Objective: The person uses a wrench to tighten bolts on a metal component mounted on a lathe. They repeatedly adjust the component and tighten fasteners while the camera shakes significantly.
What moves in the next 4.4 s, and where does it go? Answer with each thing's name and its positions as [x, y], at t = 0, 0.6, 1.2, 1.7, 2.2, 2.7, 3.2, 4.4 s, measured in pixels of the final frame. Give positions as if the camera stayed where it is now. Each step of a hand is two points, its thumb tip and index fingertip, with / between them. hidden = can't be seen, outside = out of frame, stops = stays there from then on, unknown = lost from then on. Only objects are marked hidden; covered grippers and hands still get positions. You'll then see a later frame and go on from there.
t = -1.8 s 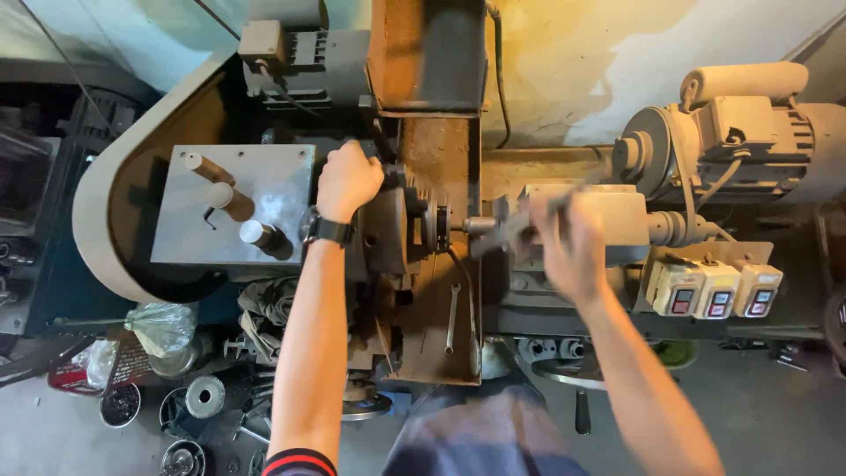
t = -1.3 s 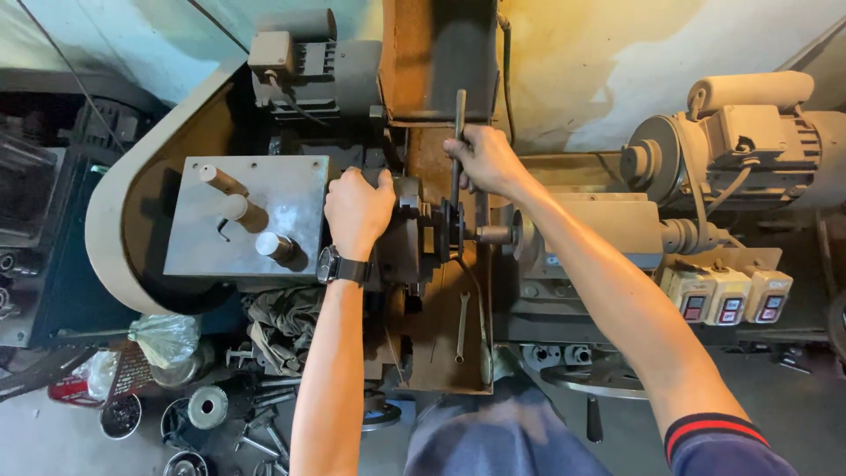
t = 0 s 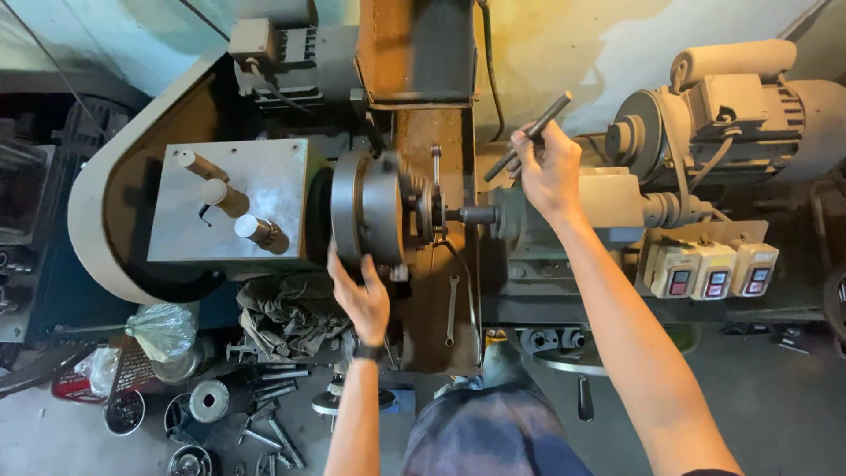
metal rod: [529, 136] [532, 136] [531, 137] [536, 134] [503, 123] [442, 126] [441, 128] [526, 139]
left hand: [367, 256]/[336, 240] [362, 198]/[335, 178] [362, 154]/[333, 136] [366, 258]/[327, 243] [369, 160]/[347, 171] [371, 154]/[345, 169] [374, 153]/[346, 167] [367, 202]/[337, 184]
right hand: [514, 133]/[518, 138] [520, 131]/[523, 141] [520, 130]/[521, 140] [525, 128]/[526, 140] [503, 106]/[504, 125] [430, 118]/[440, 132] [436, 114]/[443, 129] [516, 129]/[514, 140]

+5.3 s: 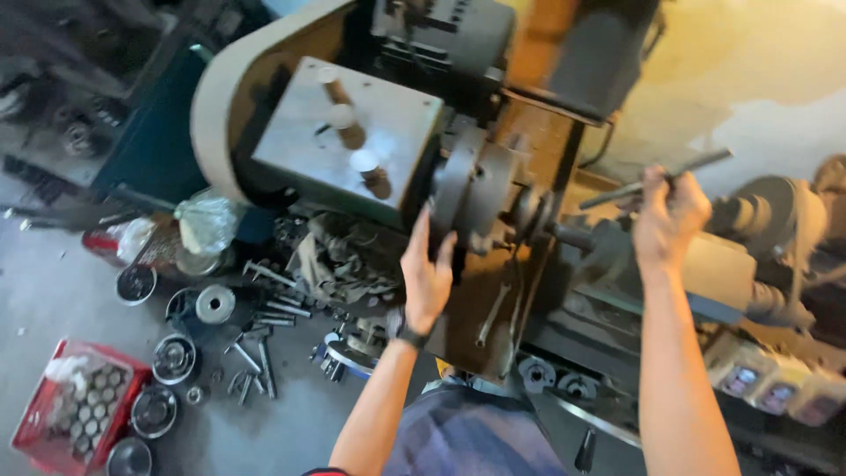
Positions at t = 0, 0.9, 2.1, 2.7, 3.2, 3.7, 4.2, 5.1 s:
metal rod: [657, 178] [432, 345] [663, 199] [656, 202] [653, 296] [394, 372] [419, 355] [659, 201]
round steel lathe chuck: [476, 189] [443, 191] [467, 192] [467, 195] [464, 189] [464, 189] [464, 189] [469, 200]
small metal handwheel: [354, 357] [356, 363] [409, 373] [409, 373] [409, 373] [341, 358] [353, 357] [439, 365]
left hand: [449, 238]/[426, 209] [329, 340]/[332, 351] [467, 184]/[447, 158] [493, 133]/[469, 114] [370, 314]/[362, 297] [321, 338]/[307, 340] [329, 335]/[332, 343] [476, 145]/[449, 142]
right hand: [656, 168]/[650, 185] [426, 344]/[421, 348] [663, 190]/[650, 193] [651, 188]/[639, 194] [661, 286]/[639, 287] [388, 377]/[383, 377] [413, 356]/[406, 362] [657, 188]/[643, 196]

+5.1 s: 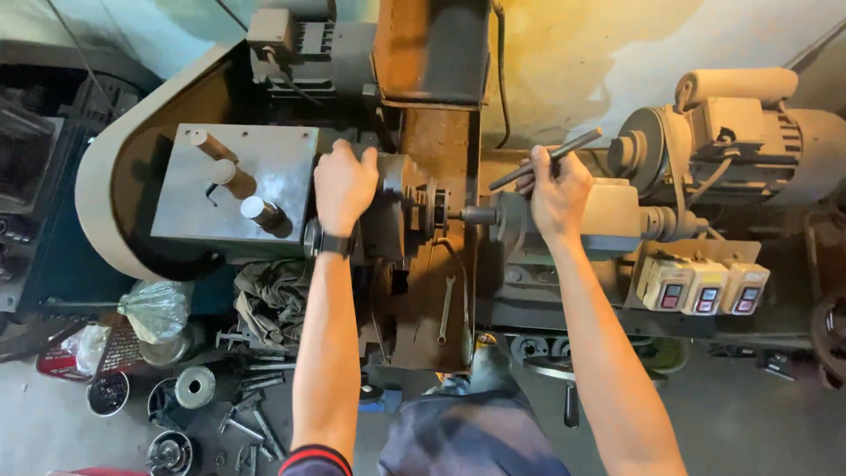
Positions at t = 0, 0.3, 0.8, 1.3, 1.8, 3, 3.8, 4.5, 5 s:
metal rod: [545, 159] [534, 162] [537, 163] [459, 118] [447, 133] [524, 147] [537, 151] [436, 311] [392, 366]
round steel lathe chuck: [389, 208] [374, 207] [386, 207] [385, 211] [387, 210] [386, 204] [384, 205] [368, 201] [368, 201]
small metal handwheel: [365, 399] [365, 399] [365, 399] [365, 399] [365, 399] [365, 399] [365, 399] [316, 395] [330, 403]
left hand: [372, 155]/[348, 159] [370, 266]/[346, 249] [367, 159]/[350, 137] [377, 149]/[352, 161] [381, 151]/[354, 163] [376, 156]/[347, 145] [371, 173]/[343, 154] [296, 396]/[277, 404] [316, 396]/[304, 401]
right hand: [538, 147]/[531, 159] [526, 150]/[522, 163] [535, 150]/[528, 160] [447, 106]/[456, 126] [438, 120]/[445, 140] [514, 140]/[511, 151] [530, 141]/[525, 154] [438, 304]/[426, 313] [388, 366]/[380, 373]

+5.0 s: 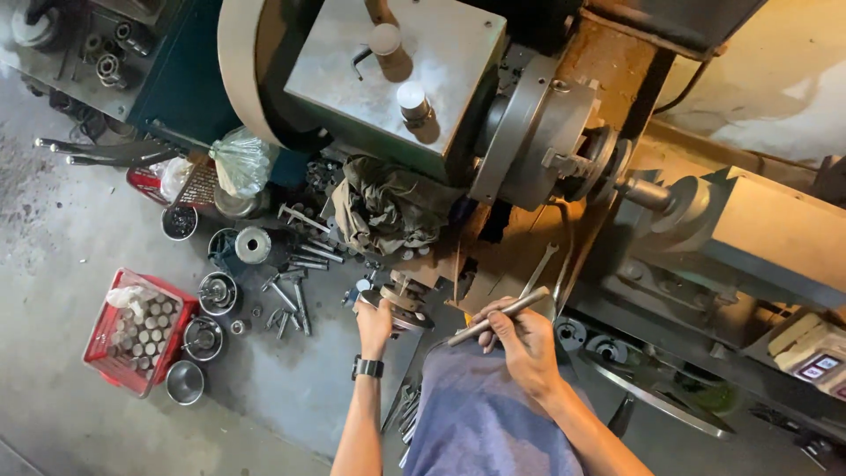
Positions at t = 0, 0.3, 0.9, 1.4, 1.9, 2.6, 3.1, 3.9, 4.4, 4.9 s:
metal rod: [498, 316] [723, 268] [802, 132] [806, 135] [809, 138] [543, 291] [681, 248] [780, 150] [784, 153] [786, 160]
round steel lathe chuck: [535, 136] [535, 136] [563, 135] [551, 134] [575, 131] [559, 126] [559, 126] [565, 147] [577, 142] [571, 142]
small metal handwheel: [400, 312] [424, 299] [628, 389] [628, 389] [628, 389] [415, 306] [417, 311] [723, 467] stops
left hand: [386, 299]/[372, 298] [400, 266]/[373, 272] [580, 60]/[546, 55] [513, 209]/[495, 178] [558, 131]/[536, 100] [390, 290]/[362, 293] [387, 289]/[371, 294] [578, 87]/[546, 75] [533, 184]/[519, 153] [543, 182]/[525, 147]
right hand: [495, 315]/[483, 318] [734, 256]/[695, 251] [801, 114]/[777, 129] [811, 115]/[779, 132] [814, 115]/[783, 133] [549, 283]/[530, 288] [690, 239]/[655, 244] [780, 136]/[763, 146] [780, 138]/[764, 146] [788, 144]/[769, 157]

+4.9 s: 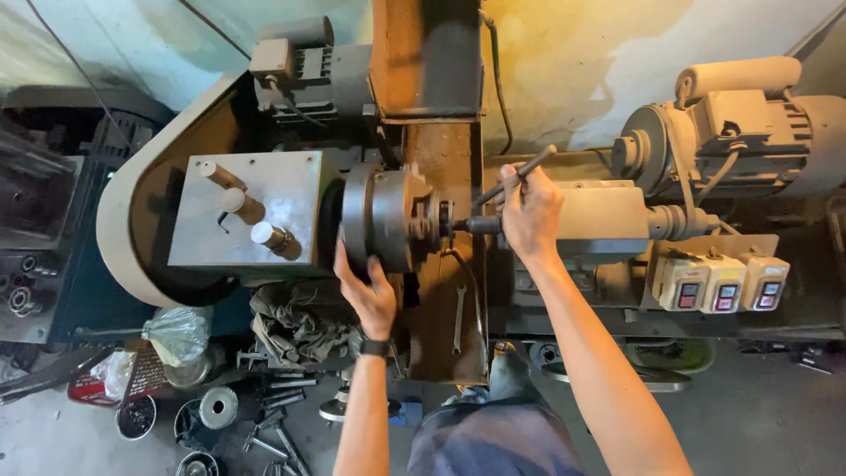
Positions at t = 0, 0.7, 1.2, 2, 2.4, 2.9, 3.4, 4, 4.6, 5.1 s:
metal rod: [514, 177] [412, 358] [491, 257] [527, 178] [527, 179] [529, 175] [464, 166] [446, 148] [536, 160] [532, 161]
small metal handwheel: [344, 411] [346, 408] [350, 410] [371, 431] stops
left hand: [377, 256]/[349, 237] [334, 401]/[315, 411] [328, 401]/[321, 410] [376, 166]/[356, 171] [381, 296]/[355, 281] [370, 178]/[343, 159] [374, 179]/[349, 180] [380, 170]/[355, 187] [374, 214]/[349, 203] [368, 191]/[338, 172]
right hand: [507, 168]/[506, 178] [409, 356]/[403, 361] [492, 245]/[488, 265] [522, 164]/[517, 175] [523, 166]/[515, 178] [525, 165]/[517, 174] [476, 132]/[470, 144] [438, 137]/[446, 155] [527, 151]/[524, 161] [523, 152]/[520, 162]

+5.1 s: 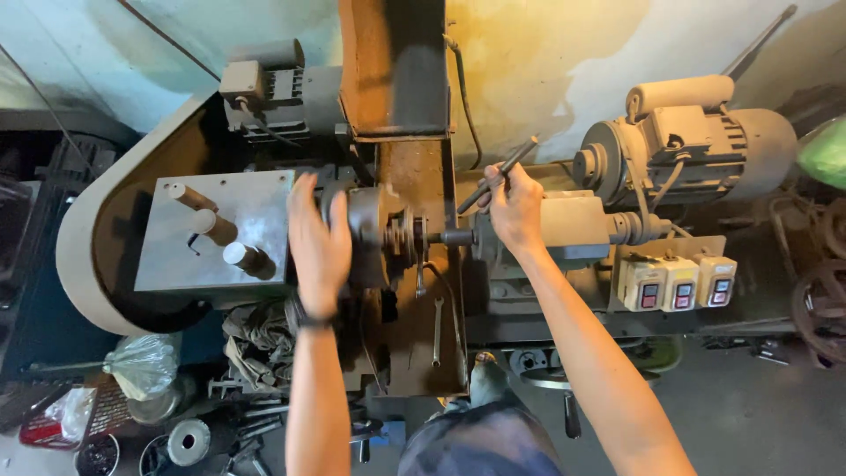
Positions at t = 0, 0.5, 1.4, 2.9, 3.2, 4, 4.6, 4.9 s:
metal rod: [498, 175] [497, 177] [516, 195] [497, 190] stops
left hand: [337, 205]/[306, 186] [354, 299]/[323, 285] [324, 365]/[298, 353] [352, 183]/[334, 195] [337, 233]/[309, 212] [343, 257]/[315, 239] [336, 209]/[311, 191] [343, 254]/[316, 236]
right hand: [489, 166]/[486, 175] [490, 167]/[486, 176] [521, 183]/[507, 193] [488, 179]/[487, 192] stops

